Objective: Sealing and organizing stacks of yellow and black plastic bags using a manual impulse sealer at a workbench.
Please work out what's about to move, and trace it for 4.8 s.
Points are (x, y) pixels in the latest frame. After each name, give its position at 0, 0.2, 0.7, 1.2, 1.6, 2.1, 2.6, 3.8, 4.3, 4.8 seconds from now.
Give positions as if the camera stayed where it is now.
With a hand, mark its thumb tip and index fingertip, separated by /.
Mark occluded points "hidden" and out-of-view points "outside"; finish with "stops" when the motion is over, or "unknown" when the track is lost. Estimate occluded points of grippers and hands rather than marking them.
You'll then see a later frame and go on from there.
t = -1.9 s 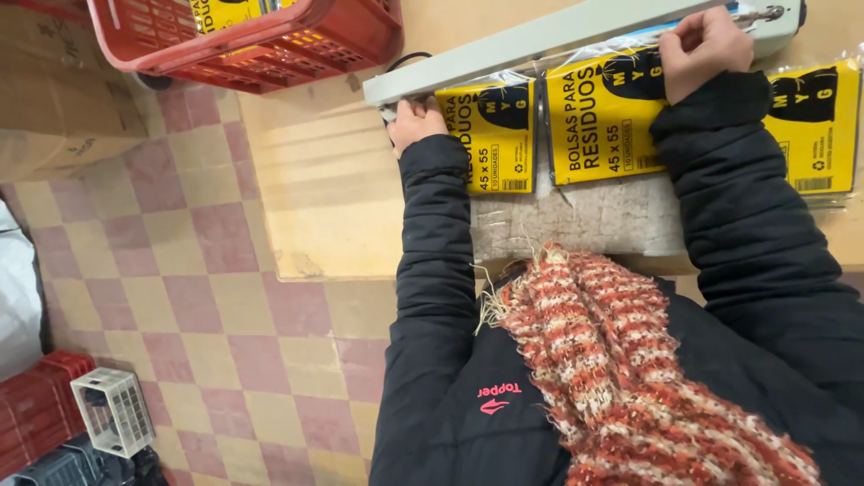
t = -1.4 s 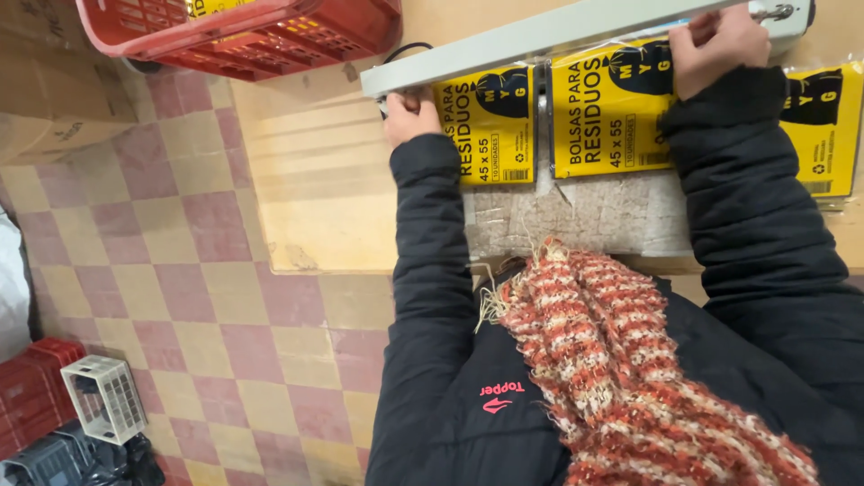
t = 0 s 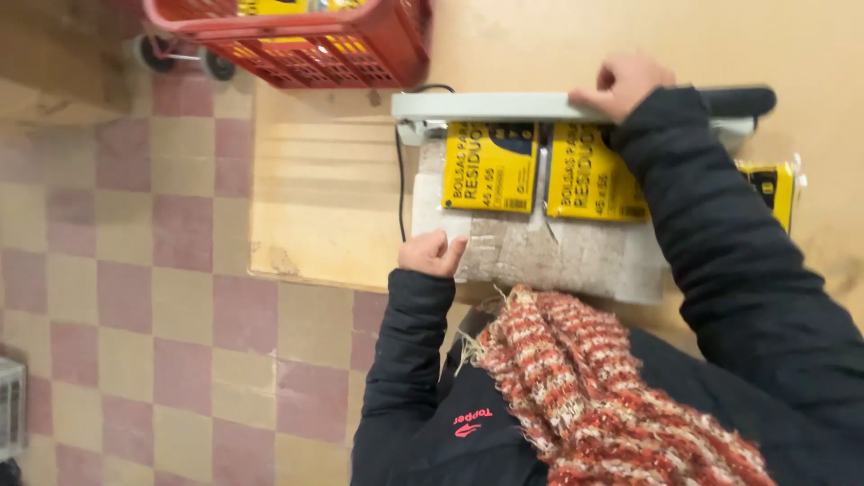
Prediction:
grey impulse sealer lever: (581, 105) (580, 104) (581, 94) (568, 95) (560, 83) (556, 88) (575, 80) (496, 79) stops
yellow garbage bag pack: (491, 167) (491, 167) (491, 167) (491, 167) (491, 167) (491, 167) (491, 167) (534, 150) (588, 174) hidden
yellow garbage bag pack: (597, 171) (597, 171) (597, 171) (597, 171) (597, 171) (597, 171) (597, 171) (650, 166) (615, 195) (655, 198)
small stack of yellow bag packs: hidden hidden outside outside outside outside (280, 132) (406, 178) stops
left hand: (465, 236)/(438, 257) (418, 214)/(413, 233) outside outside outside outside (253, 163)/(252, 143) (506, 146)/(500, 133) (577, 168)/(575, 142) (546, 210)/(548, 195)
right hand: (571, 94)/(602, 88) (570, 94)/(601, 90) (598, 96)/(625, 91) (588, 110)/(612, 90) (581, 103)/(610, 86) (584, 105)/(611, 87) (572, 79)/(598, 76) (681, 169)/(706, 146) (650, 169)/(653, 154) (769, 223)/(793, 201)

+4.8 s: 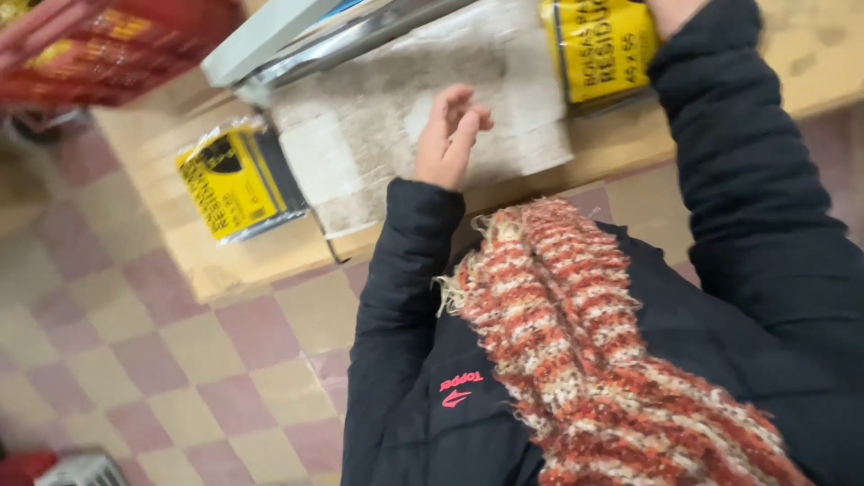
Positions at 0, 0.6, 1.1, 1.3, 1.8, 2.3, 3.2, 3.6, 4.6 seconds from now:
grey impulse sealer lever: (297, 19) (297, 19) (297, 19) (297, 19) (297, 19) (297, 19) (297, 19) (297, 19) outside
small stack of yellow bag packs: (239, 180) (274, 166) (249, 178) (149, 171) stops
yellow garbage bag pack: hidden hidden (290, 154) (269, 161) (301, 168) (364, 99) (345, 88) stops
yellow garbage bag pack: hidden hidden hidden (251, 163) (339, 145) (439, 56) (434, 33) (434, 31) (317, 32)
left hand: (473, 117)/(469, 95) (256, 139)/(233, 149) (267, 157)/(257, 150) (249, 166)/(229, 158) (269, 185)/(260, 188) (292, 73)/(292, 74) (280, 76)/(271, 88) (284, 70)/(271, 83) (259, 107)/(257, 146)
right hand: (749, 19)/outside (343, 157)/(333, 133) (316, 124)/(315, 115) (278, 139)/(268, 120) (445, 85)/(440, 85) outside outside outside outside

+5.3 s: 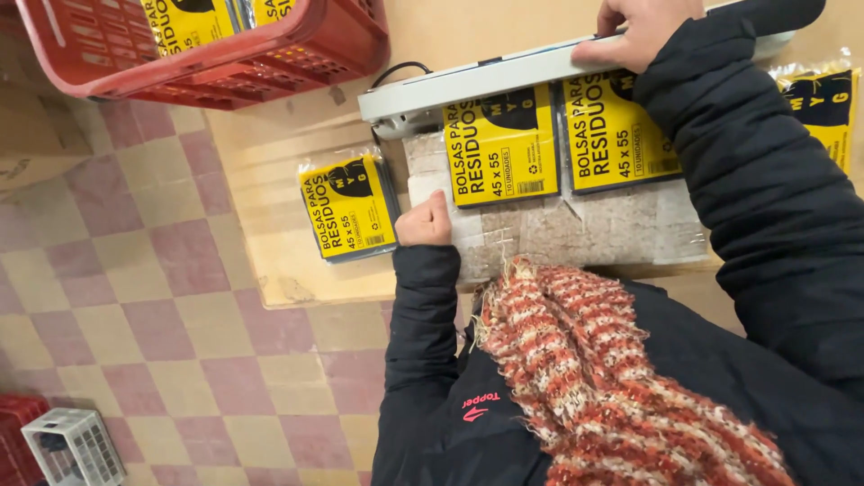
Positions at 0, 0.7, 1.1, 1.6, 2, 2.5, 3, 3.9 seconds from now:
grey impulse sealer lever: (587, 58) (580, 58) (583, 53) (610, 20) (532, 71) stops
yellow garbage bag pack: (501, 146) (501, 146) (501, 146) (515, 103) (522, 99) (527, 131) (513, 160) (594, 182)
yellow garbage bag pack: (621, 128) (621, 128) (621, 128) (621, 128) (638, 73) (689, 135) (563, 165) (717, 215)
left hand: (438, 191)/(439, 215) (455, 180)/(448, 206) (467, 174)/(449, 201) (490, 112)/(450, 104) (493, 108)/(463, 101) (489, 135)/(472, 109) (496, 129)/(498, 121) (620, 196)/(611, 201)
right hand: (582, 53)/(612, 39) (580, 63)/(608, 37) (579, 48)/(611, 29) outside (660, 51)/(695, 45) (723, 101)/(740, 63) (603, 140)/(601, 120) (708, 171)/(711, 155)

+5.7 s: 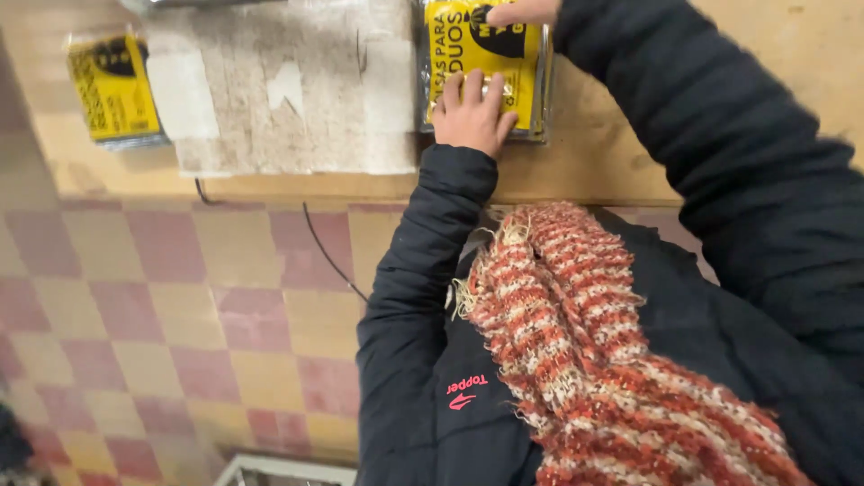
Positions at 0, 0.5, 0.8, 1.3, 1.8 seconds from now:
thick stack of yellow bag packs: (486, 72) (478, 92) (532, 123) outside hidden
left hand: (512, 118)/(497, 78) (444, 128)/(463, 135) (491, 110)/(458, 97) (644, 206)/(613, 73) (737, 166)/(744, 123)
right hand: (504, 22)/(508, 7) (474, 76)/(483, 64) (530, 95)/(510, 70) (700, 166)/(684, 112) (816, 141)/(786, 80)

